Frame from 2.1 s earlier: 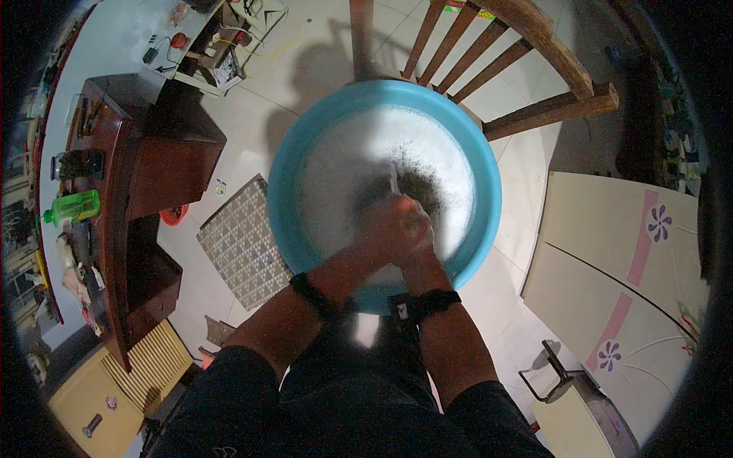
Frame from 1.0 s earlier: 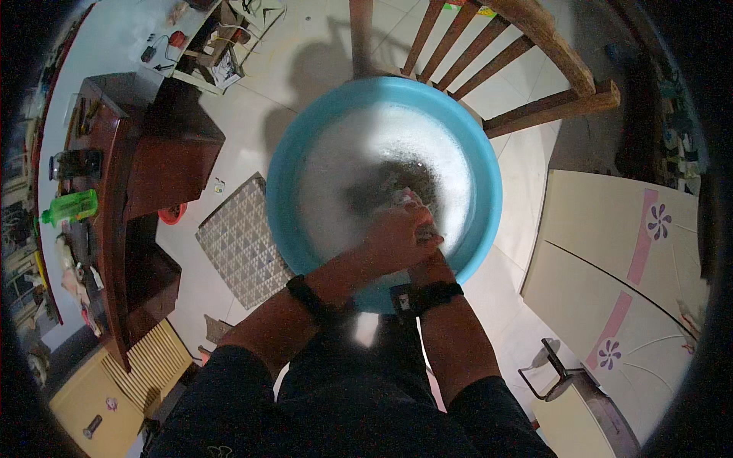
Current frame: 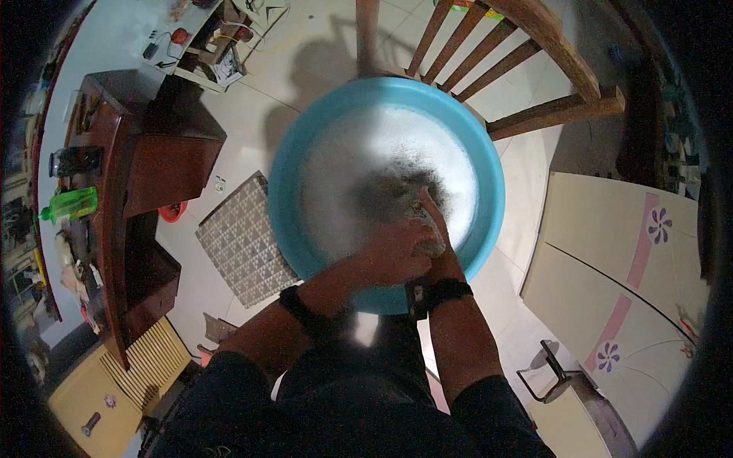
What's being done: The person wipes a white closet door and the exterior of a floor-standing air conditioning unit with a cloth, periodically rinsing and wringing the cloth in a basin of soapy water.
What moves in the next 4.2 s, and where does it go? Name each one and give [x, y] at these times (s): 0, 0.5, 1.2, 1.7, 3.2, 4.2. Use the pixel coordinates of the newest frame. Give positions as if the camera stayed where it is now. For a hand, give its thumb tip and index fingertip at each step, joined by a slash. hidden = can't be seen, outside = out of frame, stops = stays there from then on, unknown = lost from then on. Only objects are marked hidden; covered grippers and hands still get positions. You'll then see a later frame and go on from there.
light gray cleaning cloth: [419, 219] [409, 209] [413, 207] [396, 198] [401, 202] [388, 212]
left hand: [430, 262]/[433, 241] [398, 209]/[389, 204] [435, 246]/[432, 236] [364, 196]/[359, 188] [416, 214]/[402, 205] [365, 179]/[365, 172]
right hand: [416, 193]/[409, 191] [413, 189]/[401, 187] [421, 195]/[406, 194] [433, 183]/[422, 175] [386, 203]/[387, 197] [400, 234]/[401, 219]

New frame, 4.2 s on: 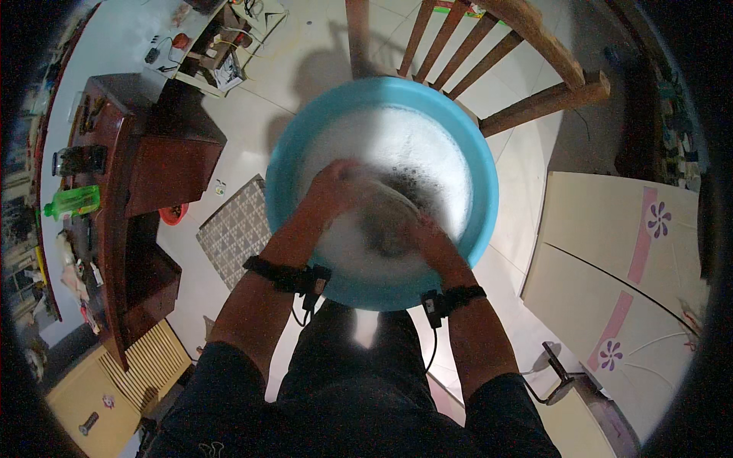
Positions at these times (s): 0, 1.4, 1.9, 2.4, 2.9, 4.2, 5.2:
light gray cleaning cloth: [386, 210] [402, 214] [410, 196] [407, 216] [393, 212] [404, 221] [415, 181]
left hand: [363, 176]/[364, 170] [392, 215]/[389, 206] [388, 214]/[389, 183] [394, 214]/[393, 199] [390, 226]/[390, 204] [402, 232]/[402, 216] [334, 321]/[283, 301]
right hand: [399, 232]/[400, 217] [390, 238]/[390, 222] [405, 227]/[407, 200] [399, 248]/[398, 239] [388, 232]/[398, 201] [396, 238]/[399, 205] [419, 201]/[414, 178]

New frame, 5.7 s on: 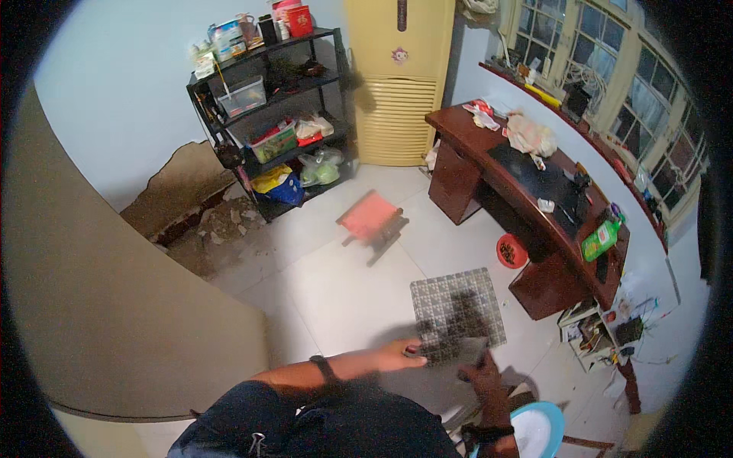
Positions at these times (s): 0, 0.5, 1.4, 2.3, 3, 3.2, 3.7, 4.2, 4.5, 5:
light gray cleaning cloth: [456, 350] [370, 310] [331, 307] [254, 318] [242, 311] [234, 302] [234, 285] [228, 290] [226, 282] [208, 275]
left hand: [423, 362]/[417, 342] [376, 318]/[375, 312] [340, 306]/[334, 299] [244, 345]/[247, 346] [223, 313]/[231, 318] [225, 293]/[227, 298] [212, 279]/[217, 288] [209, 312]/[211, 321] [197, 325]/[204, 329] [195, 313]/[201, 313]
right hand: [462, 368]/[473, 355] [372, 329]/[372, 311] [344, 301]/[339, 298] [260, 281]/[250, 286] [258, 271]/[257, 273] [252, 275]/[237, 280] [257, 280]/[246, 277] [235, 252]/[228, 251] [240, 252]/[233, 248] [218, 231]/[212, 224]

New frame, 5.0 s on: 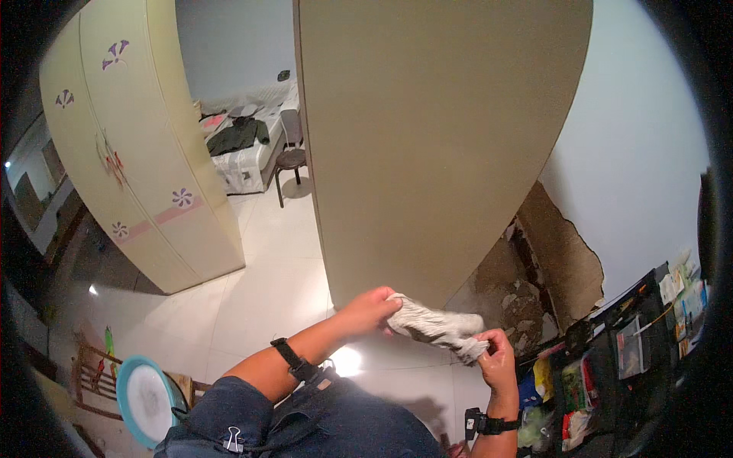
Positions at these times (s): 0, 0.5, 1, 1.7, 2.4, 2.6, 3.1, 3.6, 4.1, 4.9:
light gray cleaning cloth: [436, 326] [397, 350] [295, 314] [254, 251] [259, 194] [266, 185] [300, 149] [331, 128] [359, 113] [410, 98]
left hand: [399, 303]/[401, 306] [348, 345]/[346, 330] [291, 322]/[296, 309] [253, 261]/[251, 254] [248, 196]/[252, 199] [258, 184]/[262, 187] [287, 147]/[293, 151] [325, 115]/[329, 120] [357, 104]/[360, 109] [404, 92]/[410, 93]
right hand: [482, 346]/[490, 341] [402, 345]/[400, 334] [299, 305]/[298, 296] [243, 236]/[243, 238] [270, 183]/[274, 184] [282, 177]/[283, 180] [312, 143]/[313, 146] [348, 129]/[350, 133] [367, 115]/[368, 118] [408, 105]/[407, 106]

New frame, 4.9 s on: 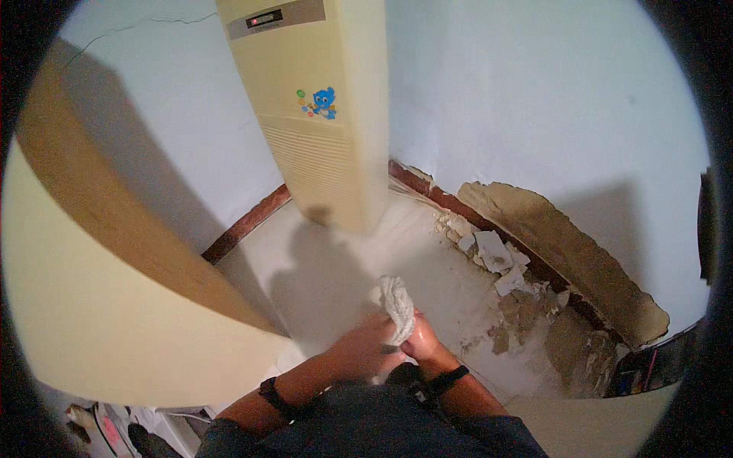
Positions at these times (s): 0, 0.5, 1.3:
light gray cleaning cloth: [395, 311] [452, 165] [388, 119]
left hand: [404, 359]/[407, 322] [349, 240]/[348, 228] [327, 189]/[324, 181]
right hand: [390, 316]/[382, 311] [455, 143]/[450, 135] [397, 111]/[392, 110]

